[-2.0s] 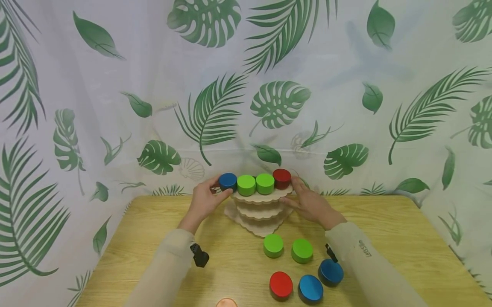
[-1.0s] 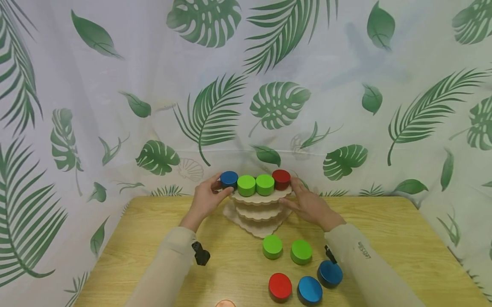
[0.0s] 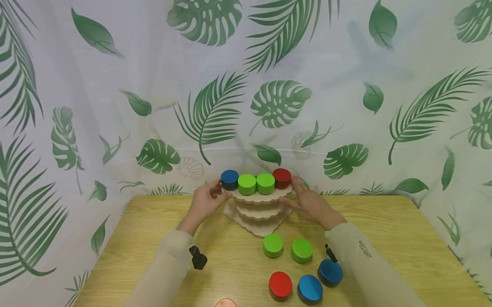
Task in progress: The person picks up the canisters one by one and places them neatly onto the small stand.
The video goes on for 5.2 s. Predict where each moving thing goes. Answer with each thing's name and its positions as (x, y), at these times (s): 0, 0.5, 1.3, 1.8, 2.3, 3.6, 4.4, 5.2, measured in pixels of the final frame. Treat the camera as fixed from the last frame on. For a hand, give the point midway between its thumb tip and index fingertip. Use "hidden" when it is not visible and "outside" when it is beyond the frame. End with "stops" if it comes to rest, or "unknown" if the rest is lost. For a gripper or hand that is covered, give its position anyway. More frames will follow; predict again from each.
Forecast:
orange round canister: (226, 304) (226, 304) (226, 304) (226, 304) (226, 304) (226, 284) (228, 244) (235, 213)
left hand: (237, 183) (231, 196) (230, 241) (233, 281) (232, 291) (238, 274) (240, 235) (244, 208)

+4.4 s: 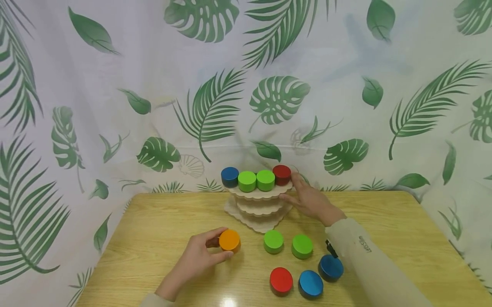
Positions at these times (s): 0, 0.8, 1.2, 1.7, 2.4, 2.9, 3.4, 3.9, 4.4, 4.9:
orange round canister: (229, 241) (235, 211) (236, 206) (238, 202) (243, 201) stops
left hand: (240, 233) (244, 206) (245, 201) (248, 197) (254, 196) (253, 196) (251, 214) (262, 228) (272, 233) (276, 233)

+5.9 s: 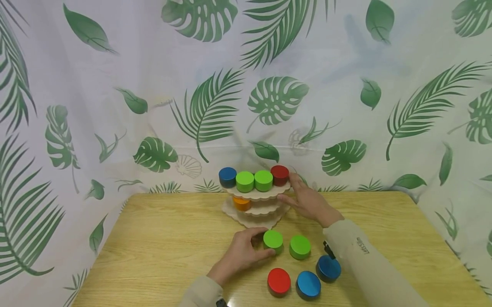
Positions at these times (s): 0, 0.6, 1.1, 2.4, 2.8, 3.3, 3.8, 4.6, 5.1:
green round canister: (273, 241) (271, 228) (267, 219) (263, 212) (263, 212) (262, 212) (262, 210) (261, 205) (261, 205)
left hand: (278, 234) (278, 221) (274, 214) (271, 207) (271, 208) (271, 209) (269, 208) (264, 211) (265, 211)

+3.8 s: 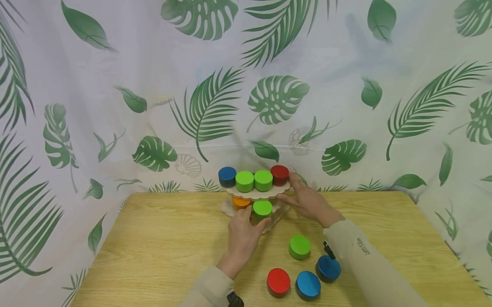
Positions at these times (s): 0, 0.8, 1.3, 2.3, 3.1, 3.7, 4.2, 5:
red round canister: (278, 281) (278, 281) (278, 281) (278, 281) (279, 281) (279, 262) (278, 226) (283, 219)
left hand: (269, 208) (264, 211) (264, 210) (277, 261) (284, 271) (286, 253) (286, 220) (290, 213)

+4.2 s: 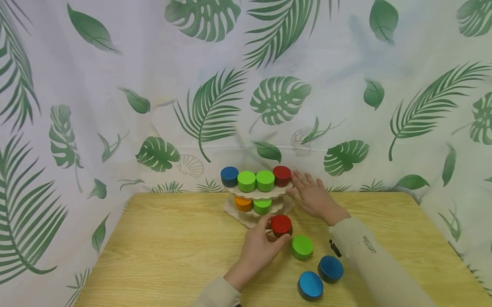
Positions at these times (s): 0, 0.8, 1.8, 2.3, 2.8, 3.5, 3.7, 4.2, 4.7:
red round canister: (281, 226) (285, 219) (285, 212) (283, 208) (282, 207) stops
left hand: (288, 220) (292, 213) (291, 206) (290, 204) (289, 203) (286, 204) (285, 206) (287, 209) (287, 210)

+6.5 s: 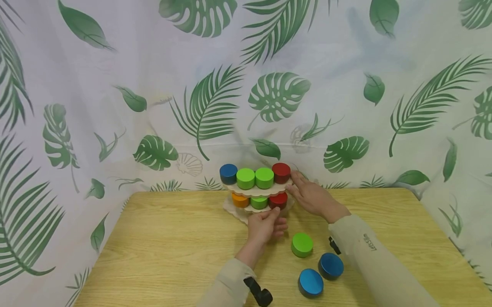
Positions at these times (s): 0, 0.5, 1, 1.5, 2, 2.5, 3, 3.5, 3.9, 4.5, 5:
left hand: (284, 205) (283, 205) (284, 206) (294, 221) (296, 235) (258, 217) (230, 185) (233, 179) (235, 179) unknown

